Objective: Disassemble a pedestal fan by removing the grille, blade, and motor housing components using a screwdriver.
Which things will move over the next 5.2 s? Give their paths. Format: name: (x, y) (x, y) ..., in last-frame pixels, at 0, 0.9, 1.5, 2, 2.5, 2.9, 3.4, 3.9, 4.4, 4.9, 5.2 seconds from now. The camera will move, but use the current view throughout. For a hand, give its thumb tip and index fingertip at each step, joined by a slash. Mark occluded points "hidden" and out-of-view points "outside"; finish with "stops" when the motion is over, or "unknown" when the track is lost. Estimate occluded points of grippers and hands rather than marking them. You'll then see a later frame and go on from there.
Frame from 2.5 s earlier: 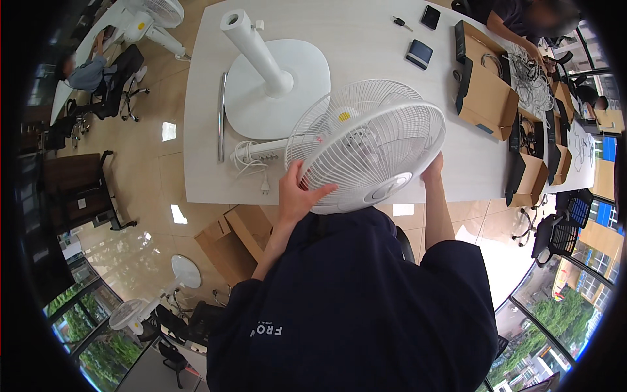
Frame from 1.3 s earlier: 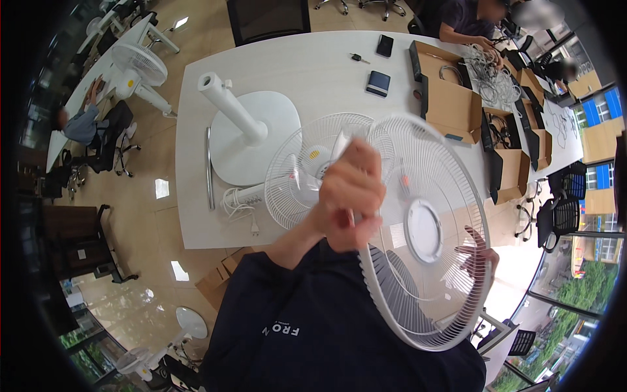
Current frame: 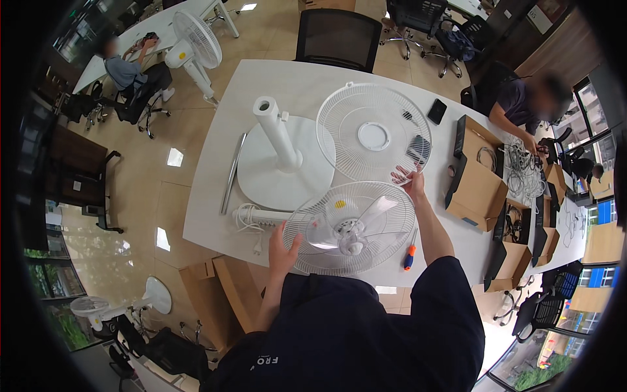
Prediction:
white front fan grille: (373, 134) (373, 148) stops
left hand: (301, 237)/(284, 223) (283, 237)/(285, 232) (299, 250)/(295, 241) (330, 230)/(331, 224) (335, 230)/(332, 229) (343, 226)/(340, 224) (344, 228)/(340, 224) (341, 230)/(338, 226) stops
right hand: (407, 175)/(414, 161) (398, 193)/(393, 187) (404, 236)/(406, 233) (348, 237)/(358, 241) (353, 238)/(359, 242) (357, 237)/(366, 239) (354, 238)/(367, 240) (357, 238)/(367, 240) (355, 241)/(367, 240) (358, 237)/(363, 247) (368, 235)/(352, 250)

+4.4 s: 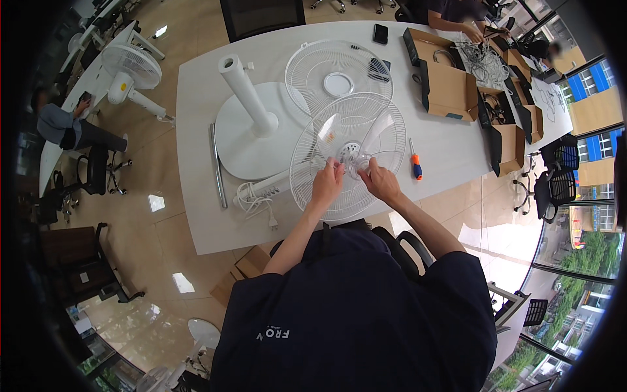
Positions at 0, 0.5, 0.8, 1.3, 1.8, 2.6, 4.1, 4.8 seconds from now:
right hand: (360, 173)/(370, 167) (361, 169)/(369, 178) (369, 164)/(361, 185) (361, 178)/(366, 178) (364, 170)/(373, 170) (361, 172)/(369, 172) (361, 177)/(373, 178) (362, 173)/(370, 170)

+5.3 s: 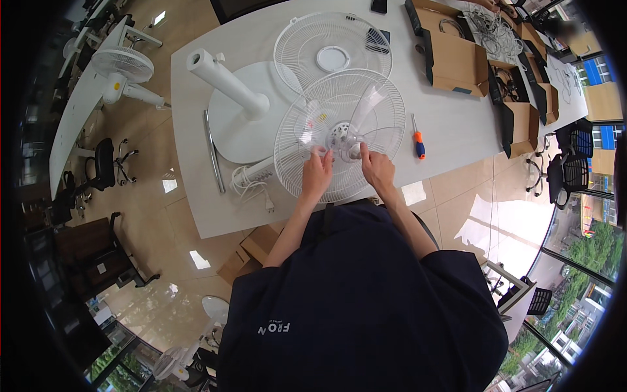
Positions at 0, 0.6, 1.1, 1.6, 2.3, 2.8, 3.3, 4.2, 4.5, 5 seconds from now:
clear plastic fan blade: (349, 142) (349, 143) (352, 144) (350, 144) (350, 144) (350, 143) (352, 146) (350, 151) (347, 155) (348, 156)
white blade cap: (356, 151) (356, 148) (354, 148) (355, 148) (349, 153) (349, 152) (359, 156) (413, 128) (406, 100) (387, 91)
right hand: (359, 160)/(367, 153) (353, 155)/(369, 153) (355, 154)/(371, 143) (348, 159)/(363, 147) (355, 157)/(367, 149) (357, 166)/(369, 156) (366, 151)/(368, 155) (404, 131)/(404, 133) (392, 119)/(401, 113) (401, 113)/(409, 109)

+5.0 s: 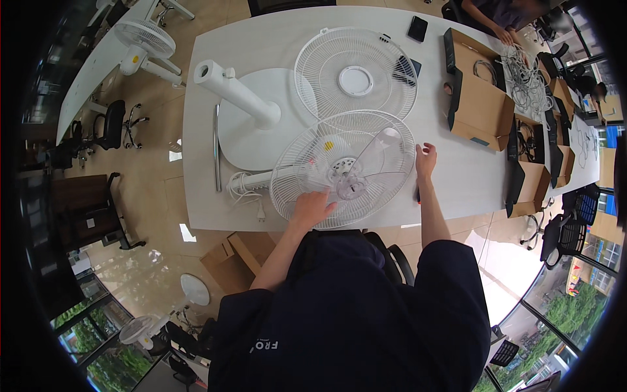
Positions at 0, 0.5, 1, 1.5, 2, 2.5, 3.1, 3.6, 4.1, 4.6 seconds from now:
clear plastic fan blade: (349, 182) (352, 179) (368, 196) (419, 72) (372, 37) (358, 82) stops
left hand: (333, 202)/(326, 198) (332, 197)/(327, 193) (339, 209)/(333, 204) (304, 163)/(287, 140) (293, 179)/(281, 167) (291, 183)/(281, 171) (289, 181)/(281, 167) (288, 173)/(289, 169) stops
right hand: (414, 147)/(423, 145) (402, 169)/(404, 170) (393, 199)/(398, 195) (439, 100)/(440, 98) (385, 55)/(386, 58) (375, 87)/(377, 89) (408, 138)/(409, 137) (368, 164)/(362, 170) (345, 167)/(364, 162) (345, 163)/(355, 163)

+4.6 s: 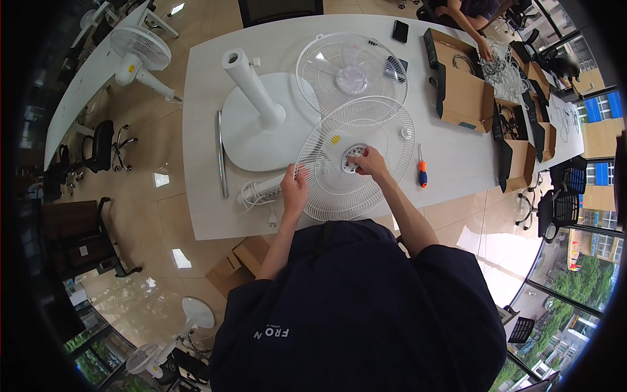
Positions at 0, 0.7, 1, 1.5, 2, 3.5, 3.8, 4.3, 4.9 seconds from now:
right hand: (349, 158)/(357, 158) (353, 157)/(360, 164) (350, 166)/(362, 161) (358, 167)/(359, 153) (351, 170)/(361, 155) (355, 151)/(363, 160) (352, 154)/(363, 158) (360, 157)/(361, 165) (362, 156)/(361, 167)

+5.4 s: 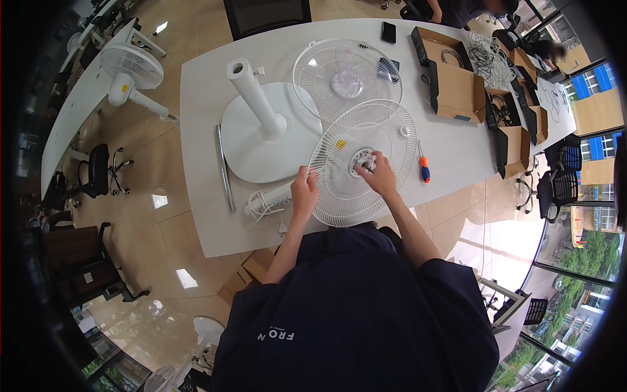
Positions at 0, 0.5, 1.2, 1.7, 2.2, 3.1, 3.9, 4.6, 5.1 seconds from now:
white rear fan grille: (362, 163) (368, 171) (367, 171) (367, 172) (366, 173) (372, 182) (371, 185) (365, 187) (382, 186)
white grille lock nut: (366, 165) (371, 176) (375, 178) (385, 183) (413, 209) (403, 213) (404, 225) (388, 223) (407, 220)
left hand: (312, 172)/(311, 171) (319, 177)/(319, 174) (318, 178)/(318, 175) (319, 175)/(319, 178) (317, 174)/(316, 176) (326, 181)/(326, 183) (325, 183)/(325, 181) (314, 194)/(311, 181) (316, 189)/(313, 171)
right hand: (358, 168)/(374, 155) (364, 181)/(368, 168) (366, 181)/(374, 172) (382, 181)/(387, 179) (419, 201)/(411, 200) (406, 205)/(399, 208) (413, 219)/(404, 219) (396, 215)/(392, 217) (413, 212)/(406, 216)

